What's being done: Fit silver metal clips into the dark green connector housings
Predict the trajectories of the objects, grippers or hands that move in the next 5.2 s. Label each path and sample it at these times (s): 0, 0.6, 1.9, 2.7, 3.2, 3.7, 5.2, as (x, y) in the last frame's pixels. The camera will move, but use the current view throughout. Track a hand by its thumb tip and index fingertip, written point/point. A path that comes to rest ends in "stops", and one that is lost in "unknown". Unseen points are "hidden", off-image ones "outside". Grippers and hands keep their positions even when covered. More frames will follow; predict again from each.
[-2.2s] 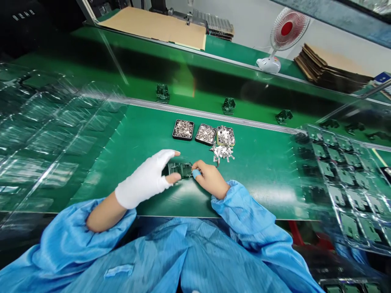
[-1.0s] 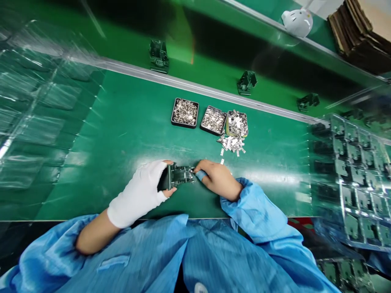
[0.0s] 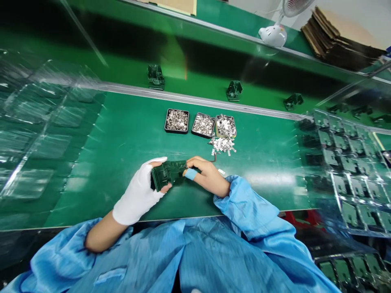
dark green connector housing: (169, 173) (173, 178) (180, 188) (181, 189) (182, 187) (174, 165) (84, 62)
flat silver metal clip: (222, 172) (220, 171) (181, 174) (180, 174) hidden hidden hidden
left hand: (170, 183)/(163, 162) (173, 188)/(170, 163) (177, 176)/(182, 174) (180, 173)/(181, 173) (166, 168)/(161, 155) (172, 182)/(167, 159) outside
right hand: (186, 169)/(185, 170) (227, 171)/(223, 171) (186, 179)/(183, 179) (184, 177)/(182, 177) (192, 167)/(188, 161) (174, 170)/(174, 149) (185, 172)/(177, 169)

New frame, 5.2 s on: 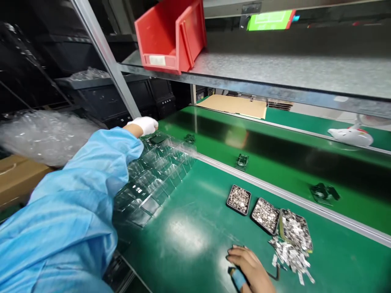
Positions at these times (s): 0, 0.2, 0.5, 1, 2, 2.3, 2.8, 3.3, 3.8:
dark green connector housing: (157, 139) (155, 142) (159, 141) (196, 149) (232, 281) (231, 281) (233, 282) (232, 279) (232, 279)
small silver metal clip: hidden hidden hidden hidden hidden hidden (239, 200) (256, 260) (263, 276)
left hand: (154, 135)/(155, 133) (152, 146)/(155, 143) (163, 141)/(163, 139) (195, 163)/(191, 142) (237, 201)/(234, 201) (238, 199)/(232, 198) (239, 202)/(234, 204) (260, 263)/(245, 256) (231, 292)/(232, 243)
right hand: (235, 274)/(226, 262) (236, 273)/(226, 261) (235, 269)/(227, 264) (240, 268)/(236, 245) outside/(228, 256) outside/(227, 257) outside/(227, 260) (260, 267)/(258, 259) (266, 269)/(265, 265)

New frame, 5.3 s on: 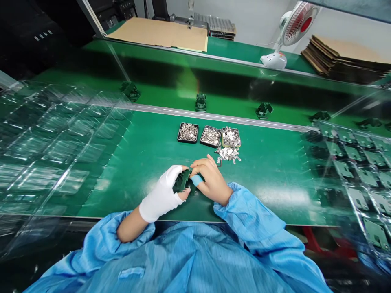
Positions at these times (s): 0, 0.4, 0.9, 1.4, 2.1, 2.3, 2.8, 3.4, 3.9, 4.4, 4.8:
dark green connector housing: (183, 181) (186, 180) (191, 177) (189, 176) (187, 181) stops
small silver metal clip: hidden hidden hidden hidden hidden hidden hidden (213, 134) (189, 167) (193, 168) (190, 169)
left hand: (190, 186)/(188, 172) (187, 176)/(192, 167) (190, 177)/(191, 168) (192, 179)/(187, 165) (182, 177)/(179, 162) (180, 175)/(178, 162) (180, 175)/(179, 164) (178, 173)/(179, 165) (188, 168)/(185, 173) (190, 188)/(185, 166) (187, 184)/(187, 169)
right hand: (194, 176)/(191, 177) (193, 177)/(191, 176) (199, 175)/(193, 175) (208, 173)/(200, 178) (219, 138)/(214, 138) (215, 138)/(212, 139) (217, 135)/(215, 136) (214, 137)/(211, 137) (191, 168)/(191, 166) (196, 173)/(195, 175) (199, 176)/(192, 177)

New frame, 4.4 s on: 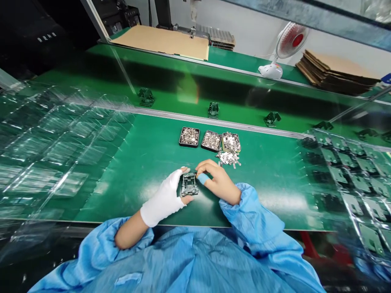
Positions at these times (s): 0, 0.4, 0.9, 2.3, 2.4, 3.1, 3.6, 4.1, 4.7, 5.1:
thin L-shaped hex key: (211, 170) (211, 170) (211, 170) (202, 170) (200, 172) (194, 176) (194, 177) (199, 174) (215, 173) (215, 173)
left hand: (192, 192)/(187, 170) (189, 187)/(189, 173) (188, 190)/(188, 174) (182, 188)/(181, 169) (181, 189)/(179, 170) (180, 191)/(178, 175) (180, 191)/(178, 174) (183, 191)/(179, 174) (185, 191)/(184, 171) (187, 192)/(184, 167)
right hand: (199, 177)/(197, 179) (201, 180)/(194, 180) (199, 180)/(192, 178) (207, 170)/(202, 170) (210, 170)/(204, 170) (205, 182)/(195, 180) (205, 185)/(196, 185) (203, 179)/(196, 175) (213, 171)/(208, 170) (225, 161)/(220, 161)

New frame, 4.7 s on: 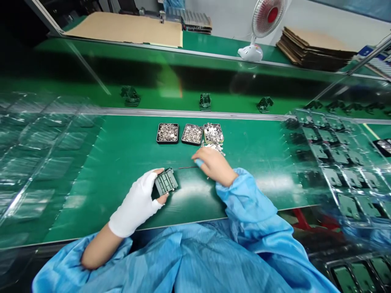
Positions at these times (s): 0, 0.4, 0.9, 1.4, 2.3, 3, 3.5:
dark green connector housing: (166, 181) (168, 182) (168, 180) (168, 189) (167, 187) (170, 185) (147, 164)
flat silver metal clip: hidden hidden (213, 150) (168, 180) (168, 175) hidden hidden
left hand: (167, 191)/(164, 170) (169, 191)/(163, 166) (168, 190)/(162, 165) (165, 182)/(165, 186) (168, 176)/(173, 174) (148, 171)/(146, 162) (149, 174)/(142, 160)
right hand: (195, 165)/(190, 165) (207, 154)/(203, 154) (215, 155)/(212, 156) (170, 184)/(168, 184) (173, 176)/(170, 178) (181, 174)/(180, 162) (156, 172)/(158, 151)

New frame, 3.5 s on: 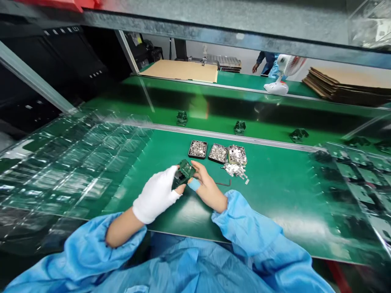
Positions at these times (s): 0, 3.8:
left hand: (181, 182)/(178, 169) (130, 175)/(136, 165)
right hand: (189, 181)/(192, 164) (195, 194)/(189, 182)

